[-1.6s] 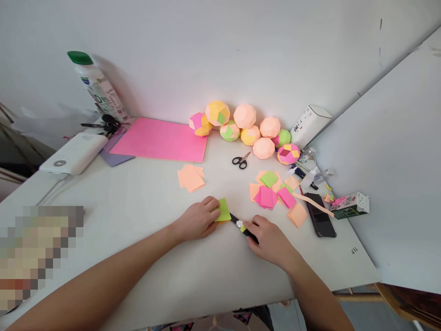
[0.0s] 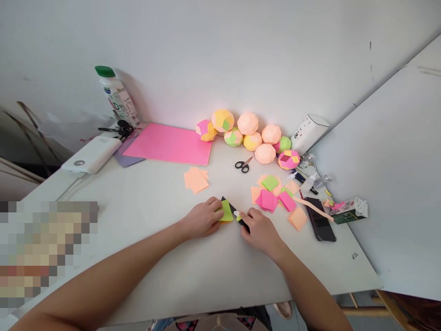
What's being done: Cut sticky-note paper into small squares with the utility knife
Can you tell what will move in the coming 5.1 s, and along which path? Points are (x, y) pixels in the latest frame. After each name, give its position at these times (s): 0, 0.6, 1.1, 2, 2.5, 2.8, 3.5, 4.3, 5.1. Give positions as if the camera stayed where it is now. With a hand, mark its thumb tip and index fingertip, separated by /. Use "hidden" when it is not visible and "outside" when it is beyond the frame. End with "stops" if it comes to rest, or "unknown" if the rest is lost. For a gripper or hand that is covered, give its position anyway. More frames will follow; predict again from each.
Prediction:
black and yellow-green utility knife: (238, 216) (246, 224) (247, 225) (253, 232) stops
left hand: (218, 219)/(216, 222) (222, 225)/(221, 220) stops
right hand: (245, 226)/(239, 213) (257, 232)/(244, 222) (261, 233)/(245, 225) (268, 239)/(252, 232) stops

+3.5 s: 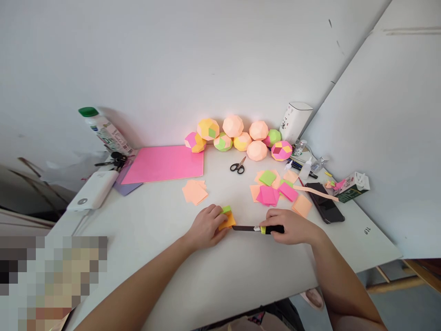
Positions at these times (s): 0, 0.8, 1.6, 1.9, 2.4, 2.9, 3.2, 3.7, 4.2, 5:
left hand: (228, 227)/(227, 223) (228, 227)/(227, 223) (227, 227)/(227, 223) (227, 228)/(227, 222) (226, 226)/(226, 223) (227, 225)/(227, 223) (225, 221)/(225, 224) (222, 220)/(220, 226) (226, 225)/(222, 226) (225, 226)/(223, 226)

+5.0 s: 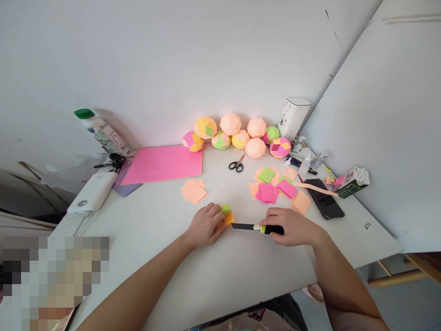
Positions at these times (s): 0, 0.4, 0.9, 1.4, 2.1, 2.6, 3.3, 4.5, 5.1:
black and yellow-green utility knife: (259, 228) (260, 227) (260, 228) (258, 229) (256, 231) (252, 232) (252, 232) (250, 227) (245, 222)
right hand: (276, 232)/(258, 228) (276, 231)/(258, 227) (276, 233)/(258, 229) (275, 233)/(257, 229) (271, 238)/(256, 232) (268, 241)/(255, 236) (267, 241)/(256, 236) (260, 235)/(250, 226) (254, 230)/(245, 219)

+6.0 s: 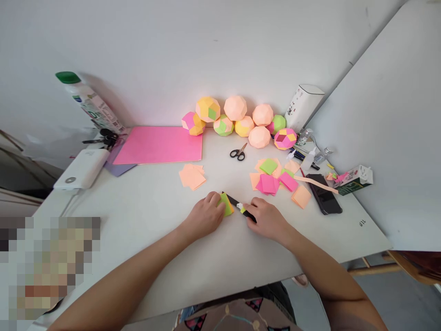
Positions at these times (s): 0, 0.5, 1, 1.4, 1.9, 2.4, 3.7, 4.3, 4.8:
black and yellow-green utility knife: (241, 208) (245, 210) (250, 212) (253, 214) (258, 219) (257, 217) (250, 212) (257, 219) (256, 216)
left hand: (219, 209)/(218, 214) (222, 210)/(219, 216) (228, 210)/(222, 209) (215, 204)/(222, 203) (223, 211)/(218, 211) stops
right hand: (251, 218)/(244, 207) (255, 218)/(246, 209) (265, 218)/(249, 211) (268, 219)/(252, 214) (274, 222)/(257, 219) (273, 221)/(256, 218) (264, 217)/(249, 212) (273, 222)/(256, 219) (272, 220)/(255, 216)

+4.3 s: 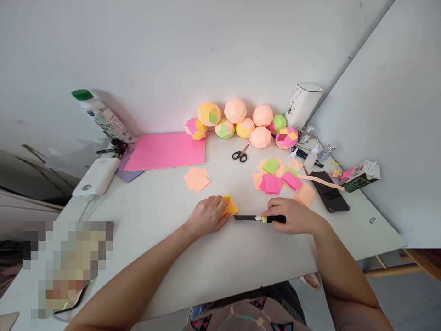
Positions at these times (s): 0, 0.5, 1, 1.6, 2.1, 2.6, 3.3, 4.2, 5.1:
black and yellow-green utility knife: (261, 218) (259, 216) (257, 219) (250, 220) (248, 218) (247, 214) (246, 209) (242, 205) (256, 212)
left hand: (228, 212)/(222, 210) (230, 213)/(222, 211) (223, 209)/(222, 212) (224, 210)/(223, 212) (223, 210)/(223, 211) (223, 210)/(223, 209) (223, 210)/(224, 209) (223, 209)/(222, 211) (216, 205)/(226, 202)
right hand: (277, 220)/(260, 218) (276, 218)/(259, 215) (272, 225)/(257, 219) (263, 227)/(252, 221) (259, 225)/(250, 217) (257, 221)/(248, 212) (254, 217)/(246, 208) (251, 214)/(243, 203) (272, 216)/(256, 212)

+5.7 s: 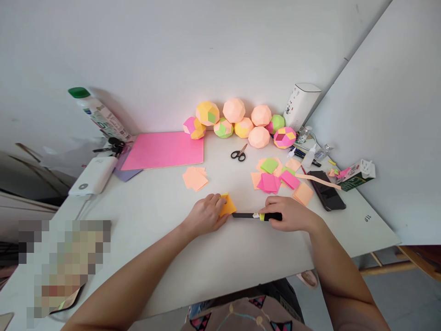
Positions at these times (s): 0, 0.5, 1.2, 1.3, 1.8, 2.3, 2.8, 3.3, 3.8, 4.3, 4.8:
black and yellow-green utility knife: (258, 216) (258, 214) (257, 216) (257, 216) (255, 218) (248, 220) (248, 218) (246, 214) (248, 211) (244, 208) (244, 206)
right hand: (274, 218)/(258, 216) (274, 217)/(257, 213) (273, 218)/(256, 215) (273, 219)/(256, 215) (270, 223)/(255, 218) (260, 227)/(248, 220) (260, 225)/(249, 218) (258, 222)/(248, 213) (257, 218)/(247, 209) (254, 215)/(245, 206) (252, 214)/(244, 204)

